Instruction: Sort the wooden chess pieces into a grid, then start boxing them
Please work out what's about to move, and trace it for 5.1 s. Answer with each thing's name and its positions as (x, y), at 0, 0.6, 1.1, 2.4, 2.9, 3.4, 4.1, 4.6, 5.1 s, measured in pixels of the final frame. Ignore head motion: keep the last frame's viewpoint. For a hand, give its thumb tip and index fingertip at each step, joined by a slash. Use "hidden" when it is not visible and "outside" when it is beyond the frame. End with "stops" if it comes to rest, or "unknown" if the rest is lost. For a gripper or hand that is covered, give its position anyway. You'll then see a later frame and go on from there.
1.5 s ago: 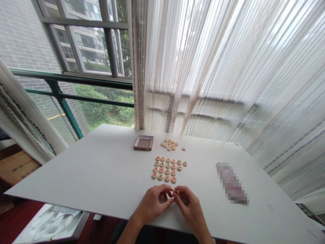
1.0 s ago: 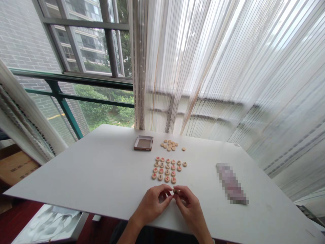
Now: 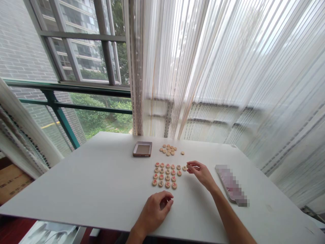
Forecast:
round wooden chess piece: (187, 167) (185, 174) stops
round wooden chess piece: hidden hidden hidden hidden hidden hidden (167, 191) (172, 195) (173, 196)
left hand: (172, 200)/(174, 199) (173, 200)/(174, 201) (172, 198)/(174, 200) (177, 155)/(175, 149) (178, 154)/(179, 150) (181, 150)/(182, 147) (170, 192)/(174, 185) (173, 198)/(174, 190) (174, 197)/(175, 195)
right hand: (188, 164)/(187, 164) (185, 170)/(186, 174) (189, 166)/(189, 169) (195, 164)/(193, 168) (195, 164)/(193, 168) (195, 164)/(193, 167) (182, 178)/(180, 179) (176, 198)/(173, 195) (176, 198)/(172, 196)

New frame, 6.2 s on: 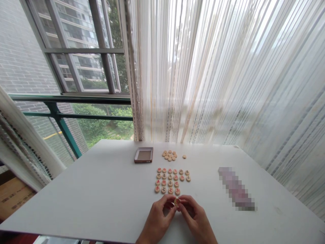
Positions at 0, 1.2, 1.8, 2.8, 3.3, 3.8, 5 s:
left hand: (178, 207)/(178, 200) (178, 207)/(179, 199) (177, 206)/(179, 200) (177, 206)/(178, 200) (179, 209)/(179, 202) (179, 213)/(180, 206) (179, 210)/(179, 202)
right hand: (180, 205)/(178, 201) (180, 207)/(177, 200) (180, 205)/(177, 198) (181, 205)/(178, 199) (179, 204)/(177, 201) (177, 206)/(179, 208) (181, 205)/(178, 201)

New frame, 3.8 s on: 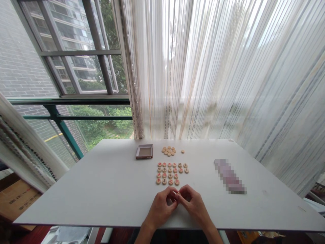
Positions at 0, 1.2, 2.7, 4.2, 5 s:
left hand: (179, 199)/(179, 194) (179, 196)/(178, 190) (177, 191)/(175, 190) (173, 189)/(177, 188) (178, 196)/(177, 189)
right hand: (177, 193)/(179, 196) (180, 192)/(178, 190) (178, 195)/(177, 190) (177, 196)/(175, 189) (178, 193)/(178, 188)

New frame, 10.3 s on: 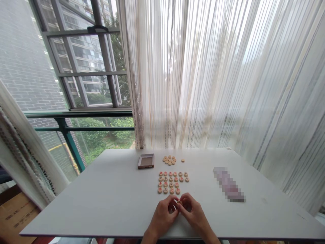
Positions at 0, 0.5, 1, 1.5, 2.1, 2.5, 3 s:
round wooden chess piece: (178, 203) (178, 202) (179, 203) (179, 203) (185, 196) (184, 185) (182, 185)
right hand: (178, 203)/(180, 204) (178, 201)/(182, 206) (179, 199)/(182, 206) (180, 201)/(181, 204) (185, 193)/(186, 194) (184, 181)/(185, 184) (183, 181)/(184, 185)

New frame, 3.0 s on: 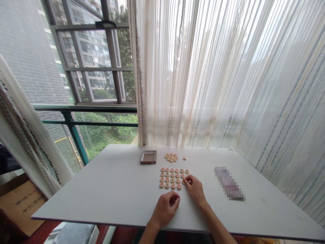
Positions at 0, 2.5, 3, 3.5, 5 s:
round wooden chess piece: hidden hidden hidden (169, 159) (181, 194)
left hand: (180, 199)/(181, 200) (171, 160)/(170, 157) (169, 161)/(169, 158) (172, 159)/(171, 156) (182, 198)/(182, 193)
right hand: (184, 178)/(185, 181) (198, 181)/(198, 187) (198, 181)/(198, 187) (198, 182)/(198, 187) (183, 195)/(182, 194)

